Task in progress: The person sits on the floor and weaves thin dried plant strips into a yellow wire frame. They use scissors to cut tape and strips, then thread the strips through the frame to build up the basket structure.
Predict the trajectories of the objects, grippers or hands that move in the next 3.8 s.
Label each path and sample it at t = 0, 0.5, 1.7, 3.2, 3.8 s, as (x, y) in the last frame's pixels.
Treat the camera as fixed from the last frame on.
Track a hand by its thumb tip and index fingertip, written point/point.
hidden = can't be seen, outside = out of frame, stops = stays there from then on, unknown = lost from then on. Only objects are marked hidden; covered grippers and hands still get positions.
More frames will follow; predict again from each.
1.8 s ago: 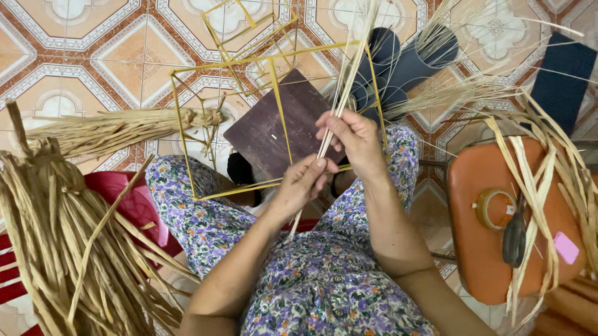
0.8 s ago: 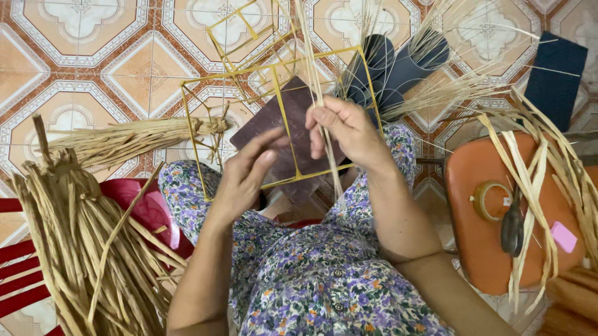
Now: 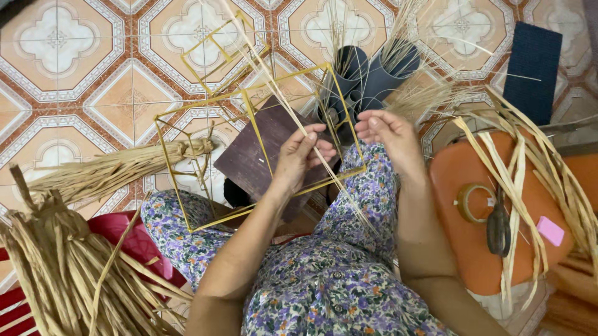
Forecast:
left hand: (312, 134)/(322, 128) (302, 130)/(309, 116) (302, 130)/(301, 125) (300, 128)/(298, 122) (304, 130)/(299, 124)
right hand: (373, 120)/(363, 116) (318, 159)/(313, 153) (320, 156)/(315, 160) (324, 143)/(320, 143) (320, 146)/(319, 147)

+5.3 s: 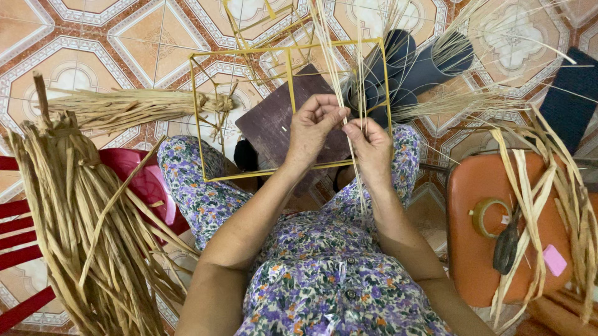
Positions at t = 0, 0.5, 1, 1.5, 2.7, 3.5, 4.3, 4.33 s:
bundle of thin pale strips: (343, 112) (344, 114) (345, 114) (347, 114) (359, 120) (344, 103) (307, 97) (307, 95)
left hand: (341, 111)/(339, 102) (340, 109)/(339, 103) (342, 111)/(338, 104) (341, 110)/(337, 104) (336, 109)/(337, 105) (349, 111)/(352, 103) (313, 95)/(327, 105) (312, 94)/(326, 104)
right hand: (349, 125)/(347, 126) (353, 125)/(350, 127) (352, 124)/(348, 127) (352, 124)/(349, 126) (351, 125)/(352, 128) (345, 131)/(342, 125) (442, 48)/(476, 18) (449, 51)/(486, 25)

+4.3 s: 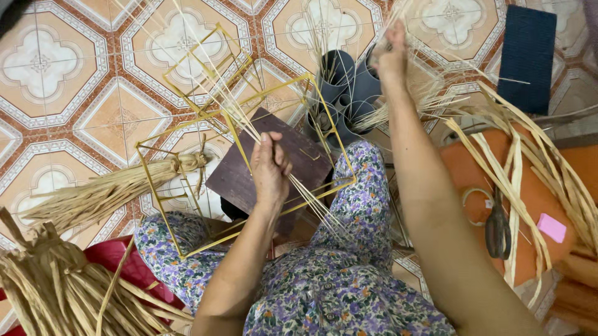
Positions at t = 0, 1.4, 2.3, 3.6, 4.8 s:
bundle of thin pale strips: (258, 138) (258, 135) (266, 125) (230, 120) (260, 115)
left hand: (262, 136)/(279, 140) (263, 132)/(281, 136) (274, 119)/(291, 117) (230, 94)/(249, 95) (277, 102)/(279, 90)
right hand: (380, 52)/(403, 20) outside outside (294, 108)/(289, 102) (335, 54)/(328, 48)

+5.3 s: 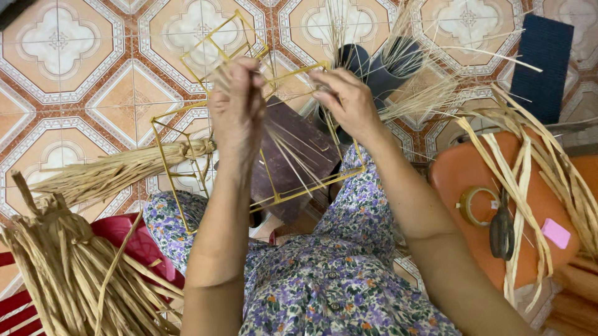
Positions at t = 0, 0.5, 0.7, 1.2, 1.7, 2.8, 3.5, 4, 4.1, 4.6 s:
bundle of thin pale strips: (241, 98) (259, 104) (229, 104) (221, 109) (241, 107) (189, 107) (187, 115) (214, 105) (216, 105) (252, 100)
left hand: (235, 72)/(254, 69) (267, 83)/(280, 82) (229, 82)/(249, 89) (215, 88)/(231, 80) (247, 90)/(266, 85) (180, 76)/(191, 44) (155, 87)/(181, 87) (208, 87)/(231, 85) (213, 88)/(236, 86) (267, 87)/(280, 79)
right hand: (314, 92)/(313, 74) (297, 105)/(293, 96) (368, 53)/(362, 49) (456, 16)/(458, 4) (392, 28)/(393, 17) (311, 88)/(301, 85) (432, 27)/(431, 18) outside outside (378, 5)/outside

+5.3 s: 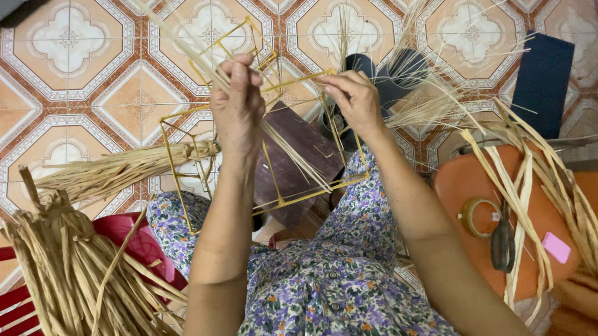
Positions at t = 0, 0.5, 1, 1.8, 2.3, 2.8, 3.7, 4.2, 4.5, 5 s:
bundle of thin pale strips: (234, 95) (234, 103) (201, 106) (236, 107) (270, 106) (172, 101) (184, 108) (233, 106) (251, 106) (270, 103)
left hand: (237, 67)/(249, 61) (247, 78)/(243, 55) (181, 84)/(205, 77) (237, 90)/(260, 90) (289, 90)/(296, 79) (138, 76)/(164, 66) (173, 87)/(202, 90) (232, 86)/(254, 89) (254, 86)/(275, 90) (284, 86)/(296, 88)
right hand: (327, 87)/(324, 76) (312, 75)/(310, 68) (382, 38)/(382, 25) (422, 24)/(422, 16) (396, 31)/(391, 22) (340, 74)/(338, 69) (410, 40)/(415, 27) (408, 29)/(407, 26) (411, 25)/(408, 22) (417, 32)/(413, 27)

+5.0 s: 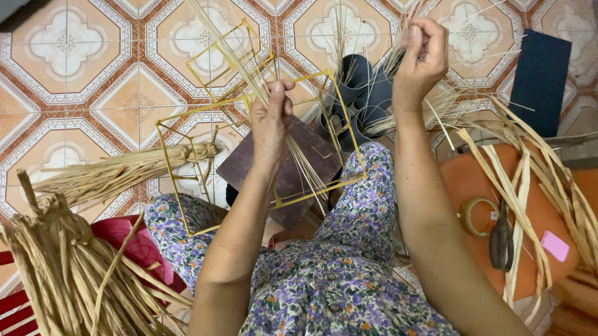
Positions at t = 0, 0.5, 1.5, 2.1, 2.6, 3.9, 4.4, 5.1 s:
bundle of thin pale strips: (266, 103) (266, 98) (202, 107) (243, 106) (273, 98) (233, 102) (167, 113) (213, 110)
left hand: (279, 86)/(292, 87) (279, 86)/(293, 86) (192, 86)/(222, 94) (252, 88)/(270, 84) (291, 85)/(297, 82) (239, 77)/(254, 75) (133, 92)/(160, 95) (211, 90)/(230, 88)
right hand: (412, 29)/(408, 24) (290, 90)/(287, 69) (403, 20)/(412, 3) (412, 7)/(412, 2) (304, 77)/(303, 63) (287, 99)/(283, 92) (397, 52)/(398, 36) (422, 16)/(421, 10)

